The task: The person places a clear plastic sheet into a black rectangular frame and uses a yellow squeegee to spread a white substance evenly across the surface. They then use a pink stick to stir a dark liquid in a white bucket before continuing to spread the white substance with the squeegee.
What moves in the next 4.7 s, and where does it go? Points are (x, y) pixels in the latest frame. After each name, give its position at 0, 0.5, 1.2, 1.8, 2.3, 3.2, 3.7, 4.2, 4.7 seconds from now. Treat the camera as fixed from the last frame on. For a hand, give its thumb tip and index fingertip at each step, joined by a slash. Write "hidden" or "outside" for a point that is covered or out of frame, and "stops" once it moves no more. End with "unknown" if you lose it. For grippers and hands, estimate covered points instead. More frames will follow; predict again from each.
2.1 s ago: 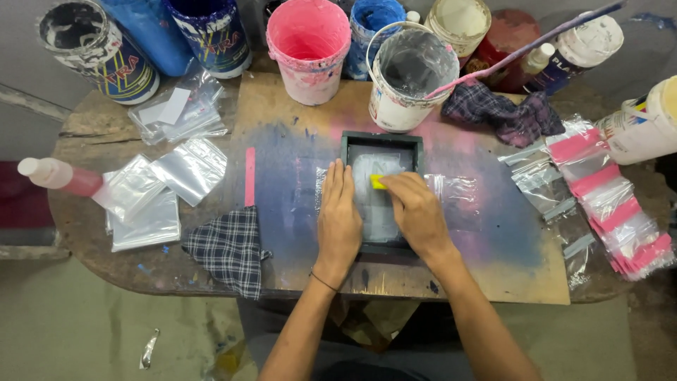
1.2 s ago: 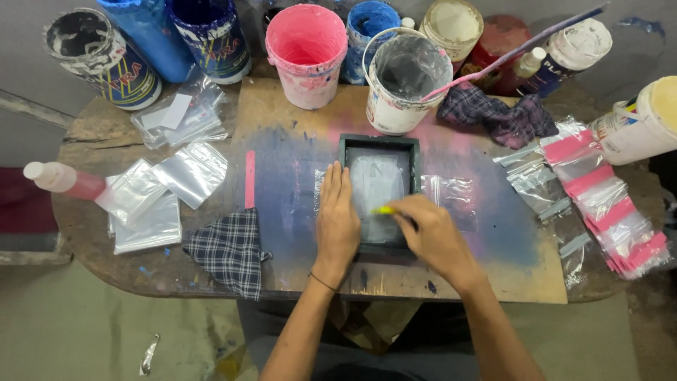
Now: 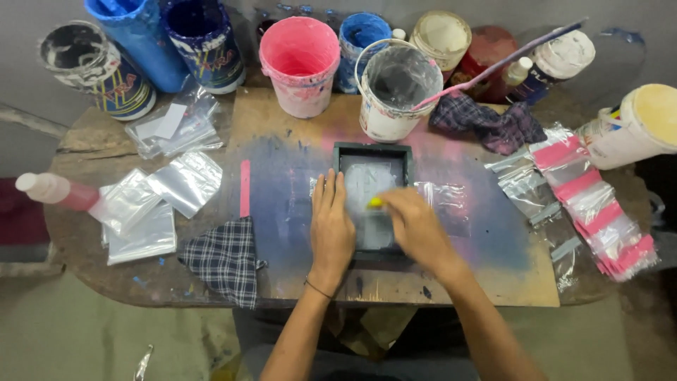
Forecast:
yellow squeegee: (376, 202) (370, 158) (376, 151) stops
left hand: (337, 208)/(342, 176) (336, 208)/(339, 177) (306, 208)/(311, 178) (312, 209)/(319, 188) stops
right hand: (387, 207)/(375, 202) (374, 153)/(367, 146) (409, 178)/(418, 159) (403, 189)/(411, 171) stops

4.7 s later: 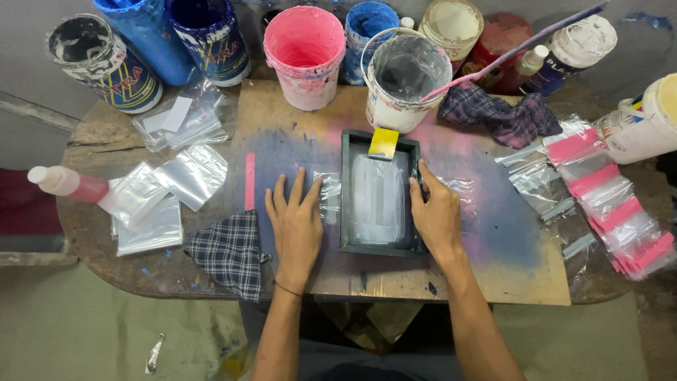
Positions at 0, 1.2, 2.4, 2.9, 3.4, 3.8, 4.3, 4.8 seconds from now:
black rectangular screen frame: (382, 194) (388, 288) (416, 201) stops
left hand: (313, 204)/(321, 182) (333, 221)/(341, 214) (316, 201)/(325, 185) (316, 201)/(325, 185) (316, 201)/(324, 185) (317, 201)/(325, 186) (317, 200)/(325, 185) (426, 260)/(432, 244)
right hand: (412, 183)/(418, 166) (423, 270)/(435, 240) (448, 187)/(452, 172) (447, 186)/(451, 172) (447, 186)/(451, 171) (448, 185)/(452, 171) (442, 186)/(453, 172) (455, 181)/(463, 169)

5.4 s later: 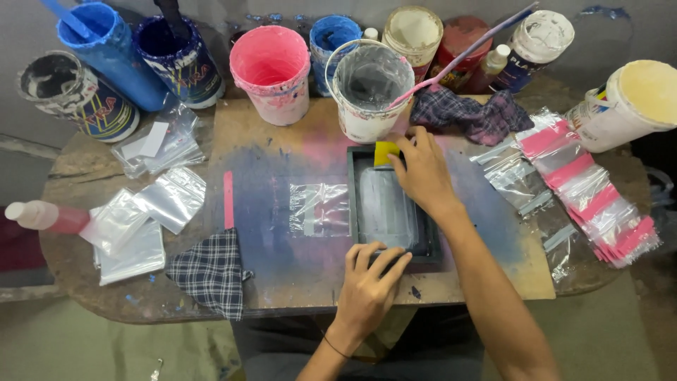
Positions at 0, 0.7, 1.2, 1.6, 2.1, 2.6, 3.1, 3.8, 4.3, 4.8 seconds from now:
yellow squeegee: (385, 155) (391, 176) (387, 191) (392, 214) (396, 237) (392, 184) (383, 200) (393, 178) (385, 163) (385, 160)
left hand: (395, 263)/(406, 255) (397, 264)/(407, 257) (395, 263)/(404, 257) (393, 263)/(402, 255) (399, 264)/(397, 259) (396, 267)/(395, 262) (393, 265)/(395, 261) (387, 271)/(394, 263) (388, 268)/(395, 261) (366, 234)/(379, 225)
right hand: (392, 157)/(390, 140) (398, 179)/(393, 169) (400, 199)/(392, 194) (405, 227)/(396, 212) (410, 250)/(400, 234) (403, 184)/(394, 182) (404, 207)/(386, 203) (406, 177)/(394, 170) (395, 159)/(380, 151) (428, 132)/(413, 112)

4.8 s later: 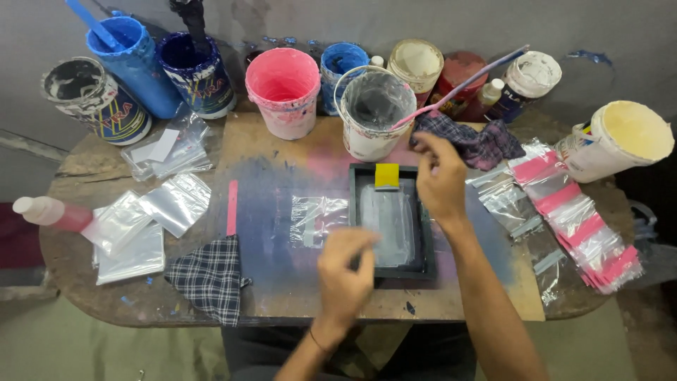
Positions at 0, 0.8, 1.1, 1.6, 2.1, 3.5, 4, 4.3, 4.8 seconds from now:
white bucket of dark ink: (378, 115) (376, 114) (377, 114) (380, 116) (380, 115) (393, 131) (401, 135) (397, 133) (389, 131)
long pink and purple stick: (461, 87) (453, 89) (452, 91) (448, 104) (458, 128) (502, 175) (499, 182) (493, 179) (510, 180)
left hand: (368, 247)/(381, 238) (355, 113)/(348, 115) (363, 115)/(347, 113) (369, 129)/(353, 120) (370, 135)/(354, 123) (377, 168)/(364, 141) (382, 174)/(372, 146) (379, 173)/(370, 145) (372, 170)/(362, 144)
right hand: (428, 154)/(415, 135) (425, 100)/(424, 101) (426, 97)/(419, 106) (422, 108)/(415, 118) (454, 151)/(461, 112) (534, 177)/(514, 178) (545, 185)/(516, 188) (549, 188)/(517, 190) (575, 188)/(537, 191)

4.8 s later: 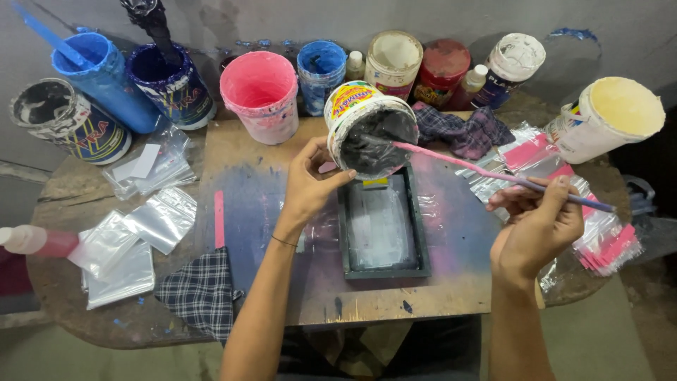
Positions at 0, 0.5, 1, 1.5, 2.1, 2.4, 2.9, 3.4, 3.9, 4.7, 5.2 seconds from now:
white bucket of dark ink: (371, 130) (370, 131) (369, 132) (367, 131) (362, 126) stops
long pink and purple stick: (495, 175) (507, 169) (488, 168) (496, 177) (489, 191) (486, 192) (476, 190) (472, 190) (473, 193) (481, 189) (481, 174)
left hand: (355, 173)/(343, 146) (355, 173)/(342, 145) (354, 172)/(341, 144) (353, 172)/(341, 144) (349, 168)/(335, 140) stops
right hand: (563, 179)/(525, 184) (581, 170)/(544, 179) (558, 166)/(526, 178) (572, 177)/(540, 187) (566, 185)/(535, 201) (560, 182)/(528, 196) (548, 176)/(517, 188) (543, 175)/(512, 186) (543, 176)/(513, 188) (556, 178)/(527, 192) (562, 169)/(538, 178)

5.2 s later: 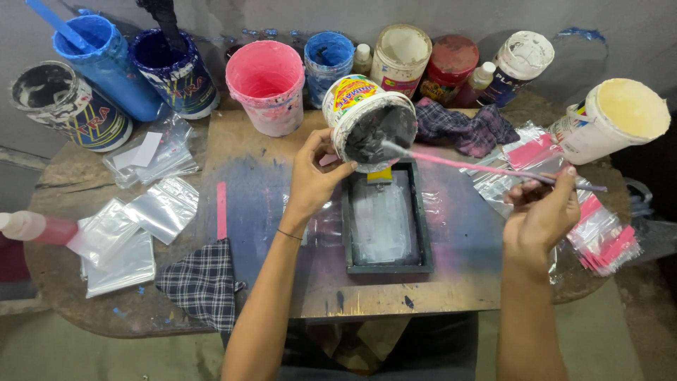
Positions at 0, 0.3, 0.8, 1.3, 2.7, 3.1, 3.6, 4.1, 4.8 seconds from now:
yellow squeegee: (379, 176) (379, 176) (379, 176) (377, 171) (381, 177) (387, 175) (378, 185) (378, 203) (385, 252)
white bucket of dark ink: (370, 124) (376, 124) (376, 110) (358, 106) stops
long pink and purple stick: (493, 170) (492, 150) (467, 105) (411, 74) stops
left hand: (357, 164)/(344, 134) (361, 163)/(348, 133) (363, 144)/(346, 117) (353, 128)/(333, 116) (404, 287)/(405, 274) (392, 283)/(402, 274) (391, 280)/(399, 271) (393, 277)/(399, 269) (392, 278)/(379, 294)
right hand: (570, 169)/(546, 177) (553, 142)/(515, 155) (478, 95)/(468, 97) (378, 158)/(376, 150) (387, 179)/(383, 167) (395, 175)/(391, 164) (395, 186)/(381, 182) (402, 210)/(384, 206) (402, 256)/(389, 251)

